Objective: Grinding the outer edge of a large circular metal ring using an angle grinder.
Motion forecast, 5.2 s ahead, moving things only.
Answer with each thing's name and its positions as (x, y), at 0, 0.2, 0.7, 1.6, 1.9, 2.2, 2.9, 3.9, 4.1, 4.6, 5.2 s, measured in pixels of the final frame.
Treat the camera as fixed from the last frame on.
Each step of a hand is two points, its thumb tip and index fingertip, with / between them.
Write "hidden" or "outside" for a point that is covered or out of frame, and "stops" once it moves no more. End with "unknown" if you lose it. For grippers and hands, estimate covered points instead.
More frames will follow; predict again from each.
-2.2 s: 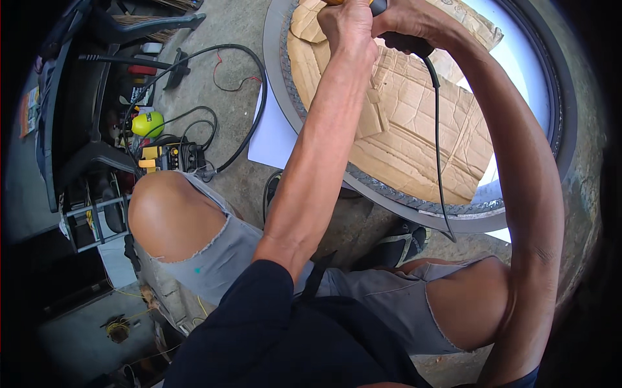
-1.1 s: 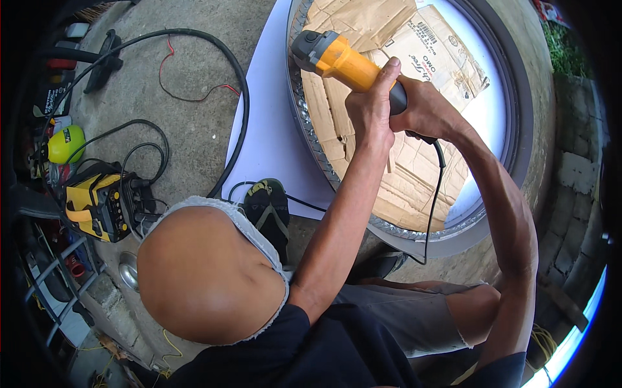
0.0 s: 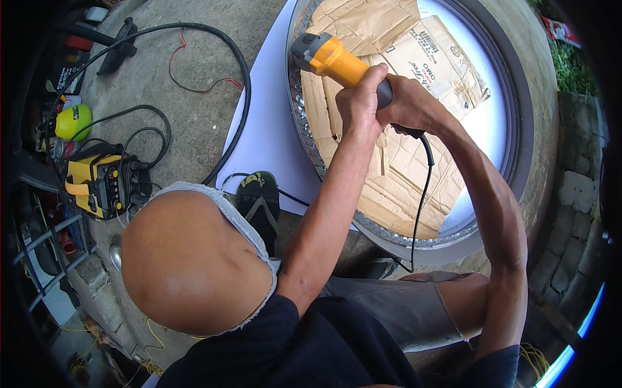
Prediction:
yellow and black corded angle grinder: (347, 69) (347, 68) (348, 68) (347, 66) (355, 60) (348, 67) (347, 69) (347, 66) (347, 67) (349, 66) (358, 62)
left hand: (383, 66)/(375, 73) (383, 63)/(375, 69) (384, 62)/(377, 70) (383, 60)/(377, 68) (392, 61)/(384, 67) (385, 66)/(376, 73) (383, 69)/(373, 74) (382, 65)/(375, 71) (382, 63)/(375, 69) (386, 65)/(378, 68) (397, 55)/(386, 65)
right hand: (378, 122)/(378, 97) (377, 121)/(378, 97) (380, 122)/(379, 99) (382, 120)/(381, 99) (385, 117)/(385, 93) (378, 121)/(378, 92) (375, 123)/(376, 91) (376, 120)/(376, 88) (378, 120)/(377, 86) (381, 121)/(382, 90) (388, 113)/(390, 90)

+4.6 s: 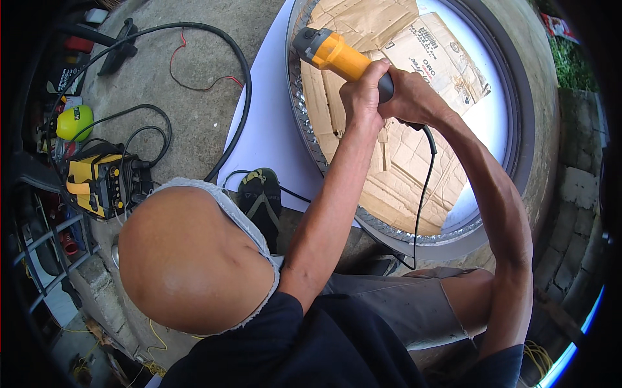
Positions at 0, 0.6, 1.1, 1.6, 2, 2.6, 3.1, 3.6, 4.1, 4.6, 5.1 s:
yellow and black corded angle grinder: (348, 63) (357, 58) (344, 63) (346, 66) (335, 65) (344, 65) (345, 67) (353, 63) (344, 67) (344, 64) (349, 60)
left hand: (385, 61)/(377, 65) (395, 51)/(385, 61) (380, 59)/(376, 65) (381, 59)/(375, 65) (370, 57)/(365, 64) (380, 60)/(372, 65) (379, 60)/(370, 67) (392, 62)/(383, 69) (379, 62)/(373, 69) (381, 58)/(373, 65) (385, 56)/(379, 64)
right hand: (381, 117)/(381, 86) (388, 108)/(389, 86) (379, 112)/(381, 87) (385, 116)/(384, 100) (372, 115)/(372, 96) (380, 115)/(381, 100) (378, 118)/(378, 97) (381, 114)/(385, 100) (376, 116)/(377, 94) (377, 112)/(380, 89) (383, 114)/(382, 90)

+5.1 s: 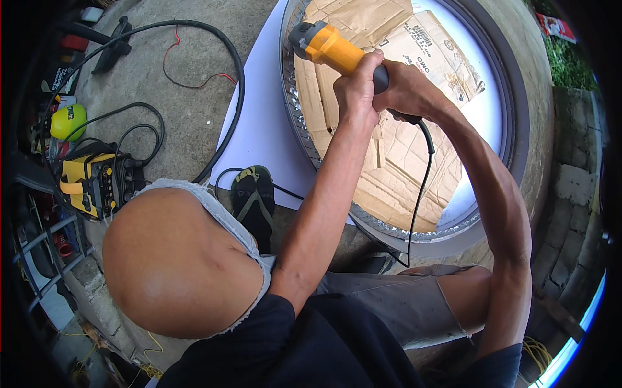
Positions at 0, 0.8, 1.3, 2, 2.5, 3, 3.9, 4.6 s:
right hand: (377, 110)/(376, 86) (374, 105)/(375, 86) (375, 100)/(375, 82) (375, 98)/(372, 76) (377, 98)/(375, 78) stops

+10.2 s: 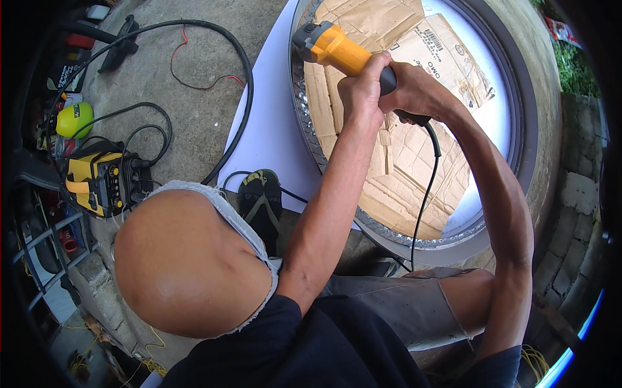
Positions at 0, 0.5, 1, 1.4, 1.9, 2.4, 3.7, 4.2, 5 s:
right hand: (383, 108)/(383, 91) (383, 109)/(384, 90) (385, 107)/(386, 88) (382, 109)/(383, 90) (384, 110)/(385, 90) (378, 112)/(379, 96) (384, 108)/(382, 88) (384, 109)/(385, 87) (393, 118)/(389, 91)

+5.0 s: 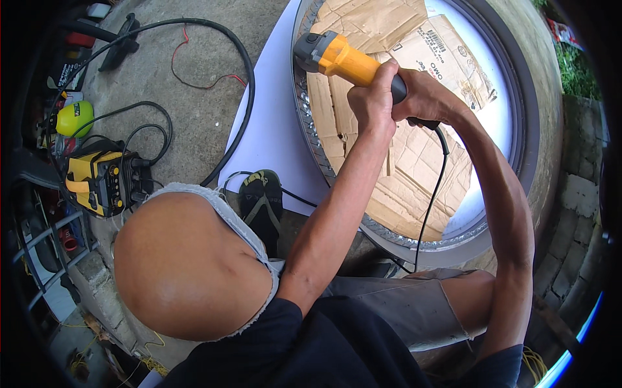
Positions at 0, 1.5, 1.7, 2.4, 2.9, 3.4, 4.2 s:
yellow and black corded angle grinder: (356, 67) (364, 45) (359, 48) (362, 45) (364, 50) (356, 57) (351, 55)
left hand: (392, 60)/(385, 68) (399, 46)/(391, 54) (395, 46)/(387, 54) (398, 49)/(391, 57) (401, 51)/(397, 63) (391, 57)/(385, 68) (387, 56)/(382, 65)
right hand: (393, 118)/(390, 91) (392, 99)/(392, 80) (388, 101)/(390, 79) (388, 100)/(391, 81) (389, 106)/(394, 87) (380, 110)/(387, 94) (378, 106)/(382, 93)

